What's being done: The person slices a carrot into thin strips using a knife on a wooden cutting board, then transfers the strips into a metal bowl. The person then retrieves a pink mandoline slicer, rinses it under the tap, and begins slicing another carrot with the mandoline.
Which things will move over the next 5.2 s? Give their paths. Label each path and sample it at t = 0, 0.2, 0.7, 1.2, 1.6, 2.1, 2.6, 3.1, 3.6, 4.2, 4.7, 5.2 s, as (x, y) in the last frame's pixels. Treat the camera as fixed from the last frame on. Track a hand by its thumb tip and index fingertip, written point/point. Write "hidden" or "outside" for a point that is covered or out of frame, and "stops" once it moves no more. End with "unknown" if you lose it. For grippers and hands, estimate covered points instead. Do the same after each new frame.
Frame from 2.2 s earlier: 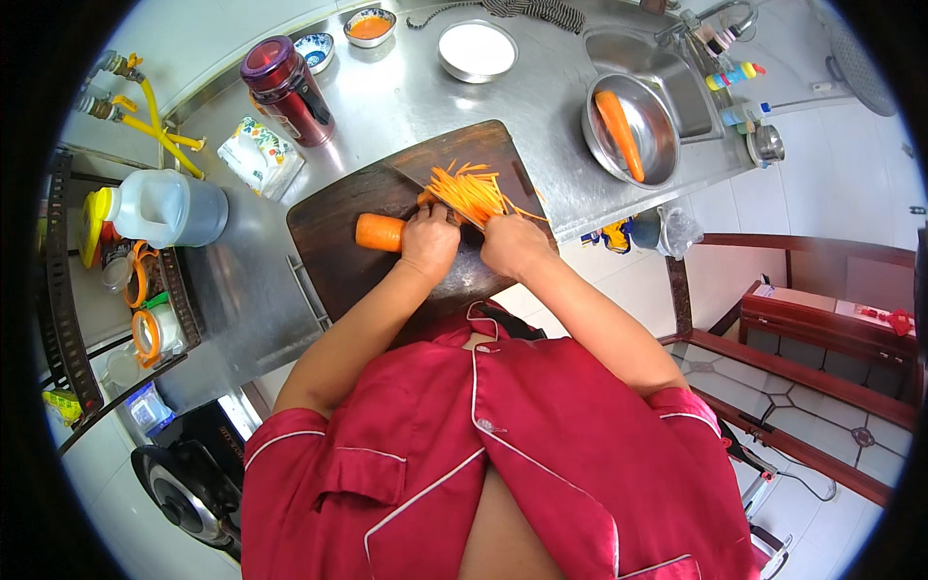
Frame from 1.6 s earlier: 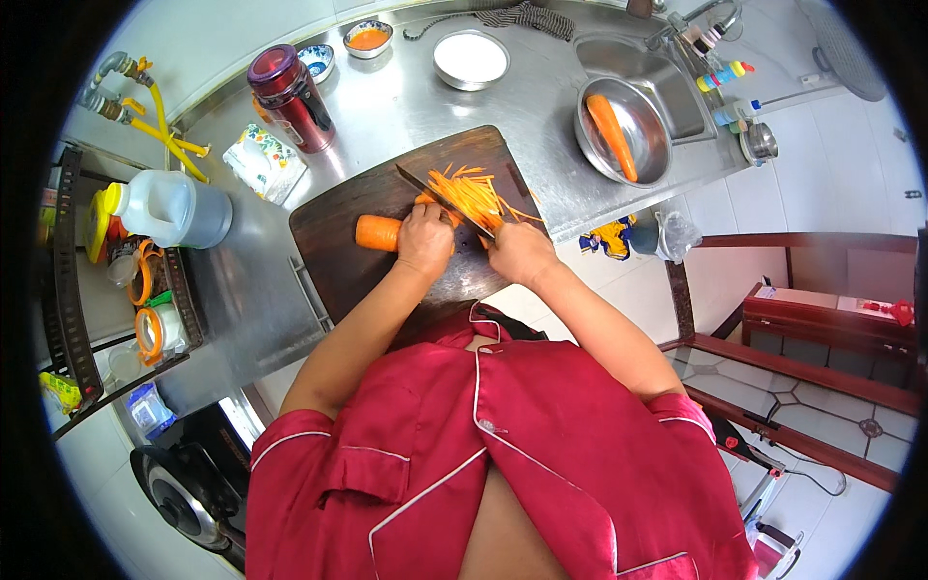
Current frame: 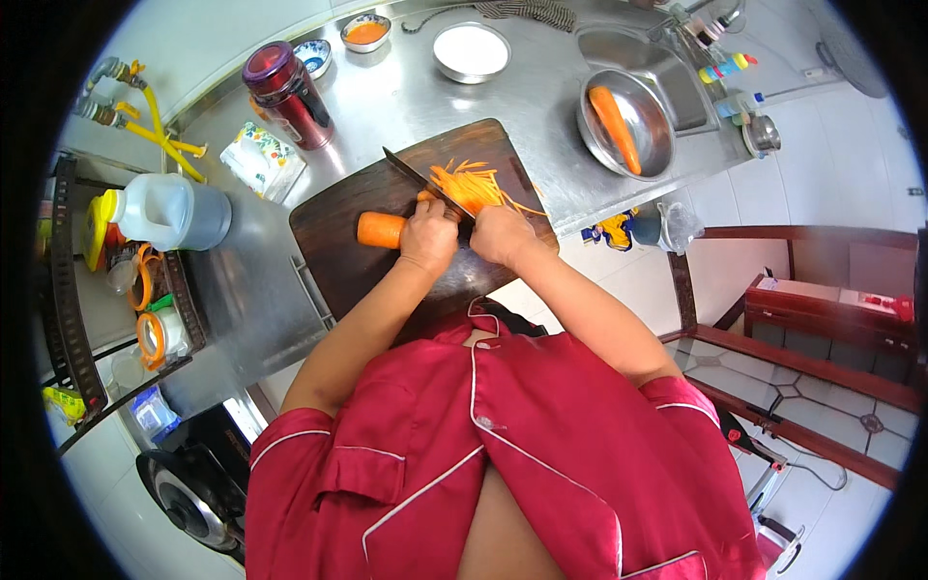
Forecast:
cleaver with wooden handle: (432, 188) (448, 183) (445, 201) (447, 185) (449, 200) (434, 190) (441, 191) (447, 193) (451, 197) (445, 201) (433, 179) (438, 191)
left hand: (448, 224)/(447, 219) (446, 221)/(444, 215) (446, 225)/(443, 222) (443, 219)/(445, 213) (442, 221)/(441, 216) (441, 218)/(443, 215) (416, 202)/(417, 203) (419, 202)/(417, 203) (416, 208)/(415, 210) (418, 210)/(417, 210) (417, 205)/(415, 206) (421, 201)/(421, 203)
right hand: (480, 236)/(484, 232) (486, 230)/(498, 231) (501, 250)/(501, 249) (487, 234)/(500, 233) (496, 248)/(503, 247) (483, 237)/(486, 236) unknown

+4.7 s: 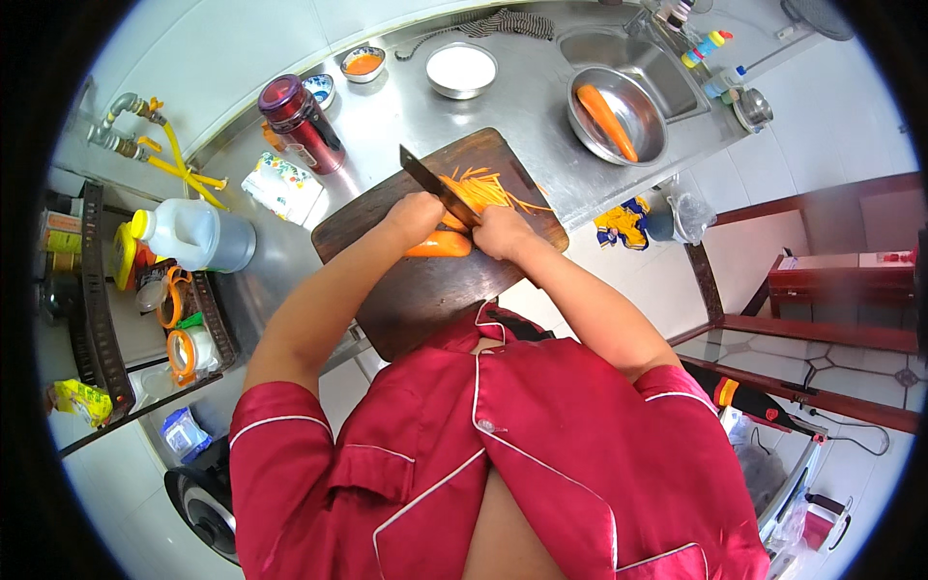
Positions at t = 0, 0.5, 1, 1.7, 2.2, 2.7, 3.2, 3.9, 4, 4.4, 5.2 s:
right hand: (481, 231)/(488, 231) (494, 242)/(499, 238) (480, 227)/(493, 236) (476, 227)/(485, 234) (500, 244)/(502, 251) (486, 230)/(495, 242) (479, 230)/(493, 244) (490, 237)/(499, 245) (478, 230)/(495, 241) (488, 231)/(496, 244) (487, 228)/(495, 241)

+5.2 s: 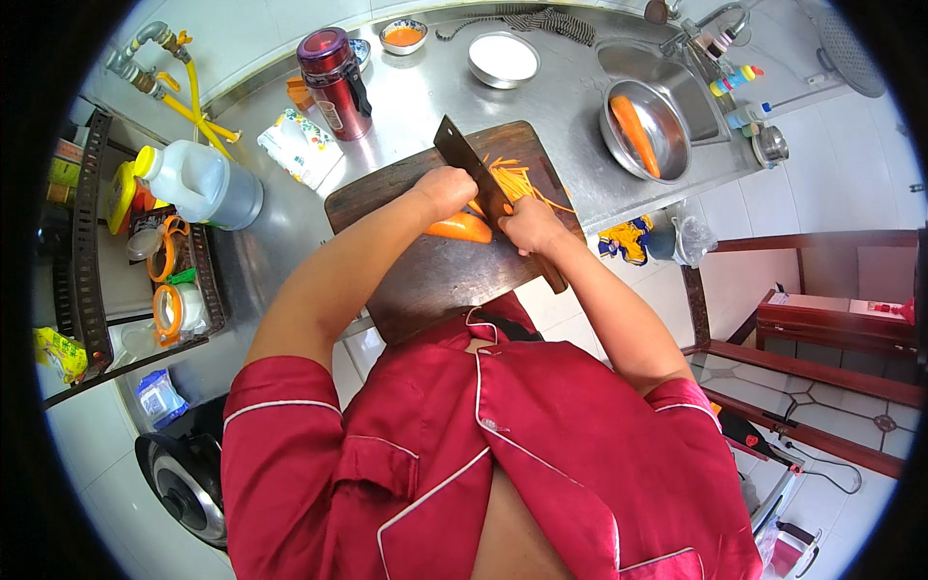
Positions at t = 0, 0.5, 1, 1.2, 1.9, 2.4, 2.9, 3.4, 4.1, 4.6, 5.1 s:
cleaver with wooden handle: (473, 170) (466, 167) (472, 170) (469, 169) (468, 167) (458, 153) (573, 166) (556, 175) (520, 177) (671, 134) (693, 141)
bunch of thin carrot strips: (510, 181) (510, 181) (510, 181) (510, 181) (510, 181) (510, 181) (510, 181) (530, 187) (523, 155) (680, 115) (657, 136)
right hand: (509, 221)/(515, 235) (495, 217)/(506, 229) (499, 220)/(511, 229) (496, 219)/(508, 231) (505, 215)/(507, 227) (484, 205)/(492, 221) (581, 207)/(593, 225) (571, 213)/(581, 219) (524, 224)/(536, 228) (661, 171)/(665, 177) (691, 175)/(695, 183)

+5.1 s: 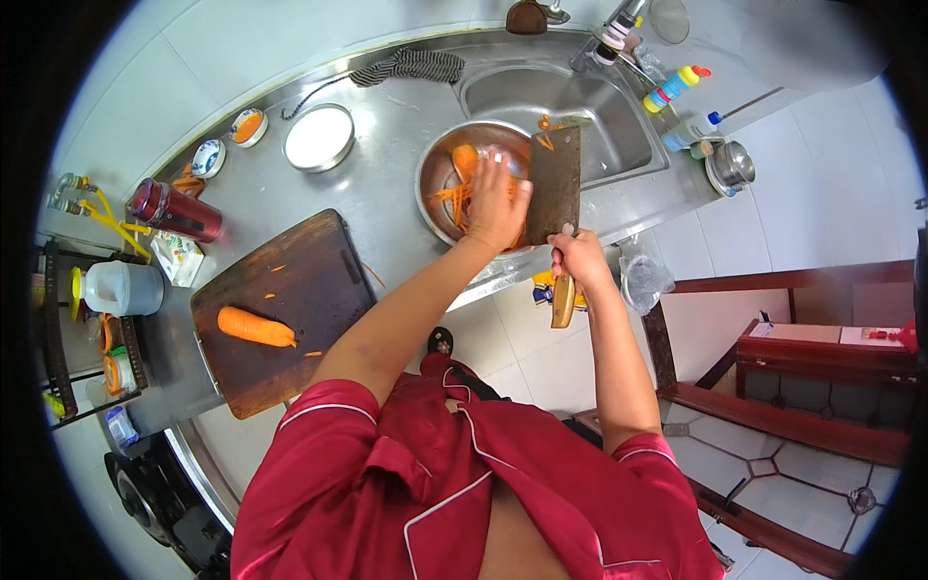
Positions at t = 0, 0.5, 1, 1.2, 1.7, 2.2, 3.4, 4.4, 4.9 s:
cleaver with wooden handle: (554, 188) (552, 168) (413, 235) (361, 275) (328, 318) (468, 245) (349, 301) (543, 193) (487, 162)
left hand: (524, 184)/(504, 153) (547, 218)/(530, 168) (297, 247)/(280, 234) (327, 298)/(308, 278) (340, 328)/(301, 264) (519, 227)/(535, 161) (325, 331)/(299, 317) (482, 173)/(464, 148) (481, 193)/(477, 177)
right hand: (550, 237)/(556, 247) (549, 227)/(554, 237) (445, 295)/(457, 306) (402, 304)/(398, 283) (392, 310)/(364, 286) (531, 262)/(541, 247) (380, 316)/(389, 325) (566, 240)/(561, 253) (519, 204)/(519, 182)

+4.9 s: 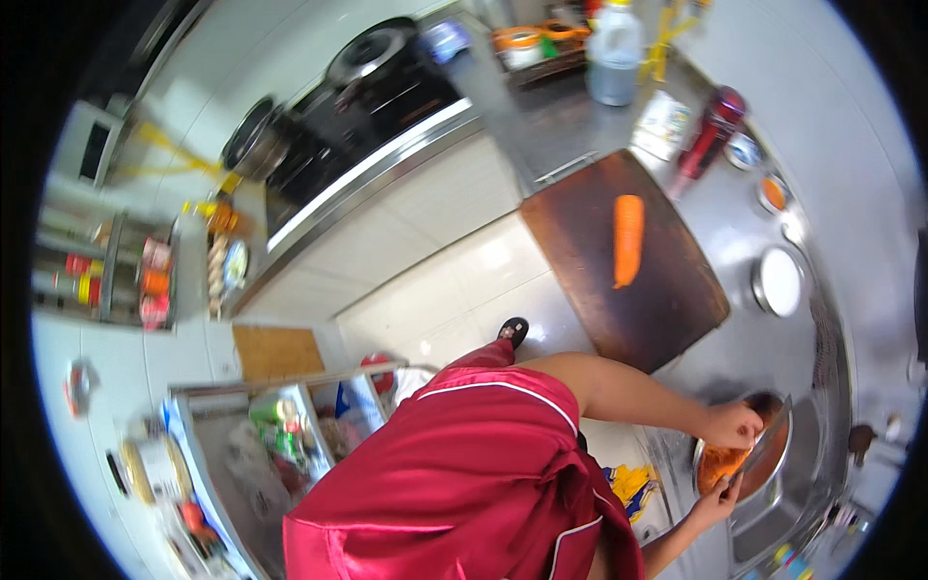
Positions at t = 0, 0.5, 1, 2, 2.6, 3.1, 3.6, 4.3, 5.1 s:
pink mandoline slicer: hidden hidden hidden hidden (407, 188) (405, 190) (447, 212) (442, 315) (770, 573)
white cabinet door with metal edge: (452, 196) (452, 196) (452, 196) (431, 192) (500, 205) (503, 200) (506, 187) (464, 215) hidden
left hand: (747, 450)/(756, 440) (696, 400)/(693, 400) (390, 248)/(401, 256) (369, 300)/(377, 307) (425, 241)/(432, 259) (423, 189)/(441, 201) (450, 234)/(458, 233) (422, 336)/(430, 340) (816, 475)/(813, 484)
right hand: (728, 475)/(743, 469) (728, 468)/(744, 465) (641, 383)/(663, 372) (412, 177)/(405, 187) (511, 232)/(524, 210) (515, 240)/(522, 210) (511, 238)/(532, 214) (462, 353)/(495, 339) (725, 562)/(743, 563)

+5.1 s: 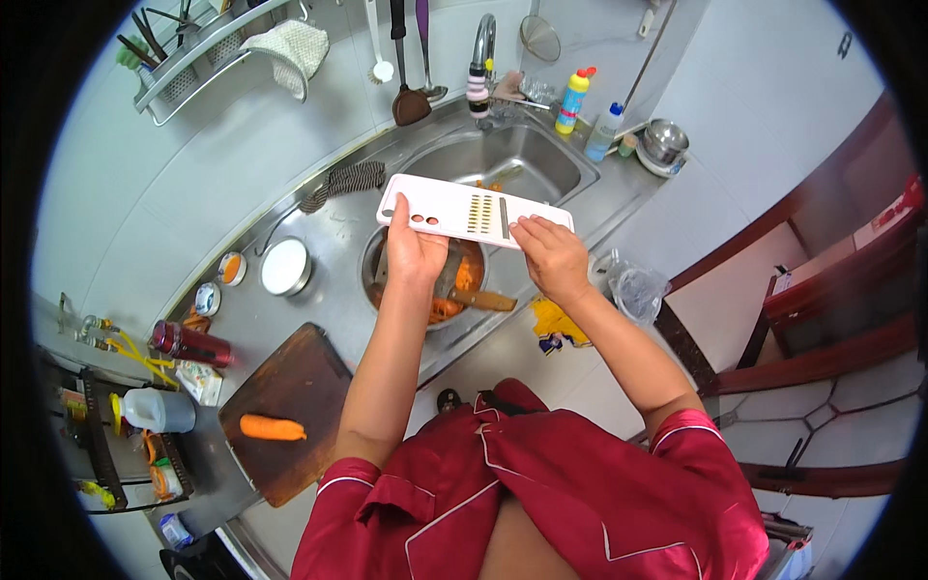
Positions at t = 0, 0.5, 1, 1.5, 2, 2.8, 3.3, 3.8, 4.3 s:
pink mandoline slicer: (476, 213) (485, 153) (502, 142) (502, 138) (498, 142) (511, 149) (510, 144) (478, 154) (467, 147)
chrome tap lever: (525, 101) (489, 101) stops
left hand: (397, 192)/(415, 184) (432, 159)/(437, 161) (445, 154)/(452, 155) (450, 149)/(456, 152) (448, 153)/(454, 157) (434, 150)/(443, 149) (437, 145)/(438, 146) (420, 148)/(423, 148) (399, 158)/(403, 157)
right hand: (526, 247)/(518, 226) (477, 128)/(476, 119) (470, 133)/(468, 134) (468, 133)/(468, 138) (473, 134)/(470, 139) (517, 177)/(493, 154) (498, 151)/(494, 163) (452, 147)/(452, 154) (457, 170)/(450, 145)

